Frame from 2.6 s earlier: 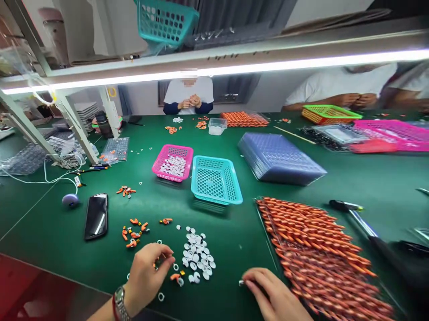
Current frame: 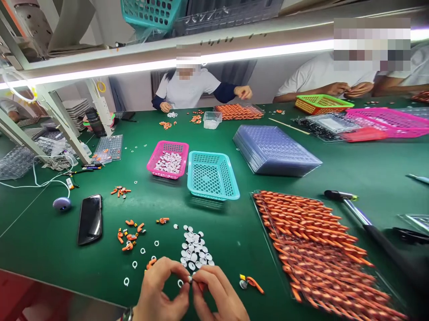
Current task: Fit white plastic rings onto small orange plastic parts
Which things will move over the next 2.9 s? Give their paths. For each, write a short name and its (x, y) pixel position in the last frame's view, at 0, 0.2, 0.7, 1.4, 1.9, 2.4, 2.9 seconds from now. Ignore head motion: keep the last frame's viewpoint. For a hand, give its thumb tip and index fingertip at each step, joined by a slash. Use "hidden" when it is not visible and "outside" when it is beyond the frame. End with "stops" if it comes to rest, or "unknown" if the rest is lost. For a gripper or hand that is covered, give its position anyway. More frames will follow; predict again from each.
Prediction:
small orange plastic part: hidden (200, 285) (206, 291) (225, 287) (228, 285) (205, 271) (212, 285)
small white plastic ring: (176, 226) (176, 226) (176, 226) (176, 226) (180, 237) (185, 251) (192, 271)
left hand: (182, 283)/(188, 281) (183, 282)/(190, 278) (188, 289)/(197, 283) (177, 260)/(181, 263) (175, 225)/(181, 227) (181, 246)/(191, 245) (198, 278)/(196, 268)

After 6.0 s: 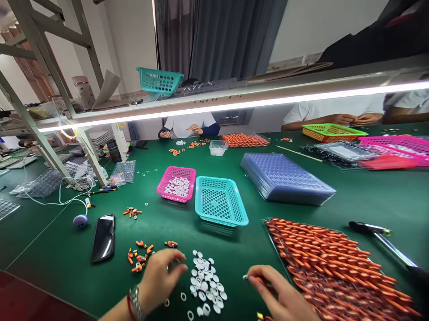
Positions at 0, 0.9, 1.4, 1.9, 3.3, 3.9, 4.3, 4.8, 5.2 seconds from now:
left hand: (184, 268)/(186, 263) (190, 260)/(185, 258) (191, 256)/(186, 253) stops

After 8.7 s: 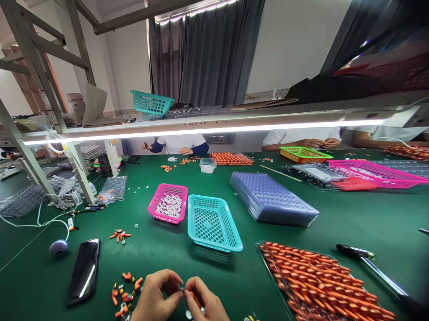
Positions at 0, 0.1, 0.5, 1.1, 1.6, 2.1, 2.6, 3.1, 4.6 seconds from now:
left hand: (180, 294)/(184, 290) (180, 294)/(183, 289) (181, 293)/(183, 287) (185, 290)/(187, 293) (183, 294)/(187, 297) (181, 294)/(184, 299) (180, 299)/(185, 303) (180, 294)/(183, 299) (182, 296)/(186, 299)

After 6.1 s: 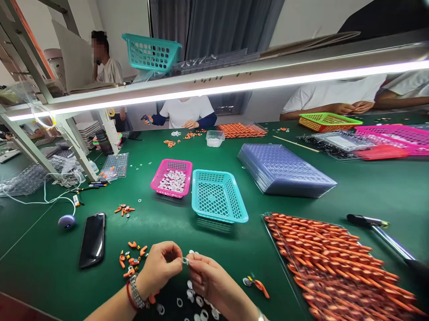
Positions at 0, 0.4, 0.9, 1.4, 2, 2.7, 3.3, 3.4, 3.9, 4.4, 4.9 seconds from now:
left hand: (179, 258)/(180, 263) (164, 238)/(174, 233) (195, 255)/(200, 258) (188, 252)/(196, 253) (183, 245)/(190, 241) (188, 256)/(191, 249) (194, 258)/(194, 253) stops
right hand: (188, 257)/(195, 268) (208, 244)/(215, 256) (208, 245)/(212, 256) (204, 248)/(208, 257) (195, 251)/(196, 259) (194, 253)/(198, 265) stops

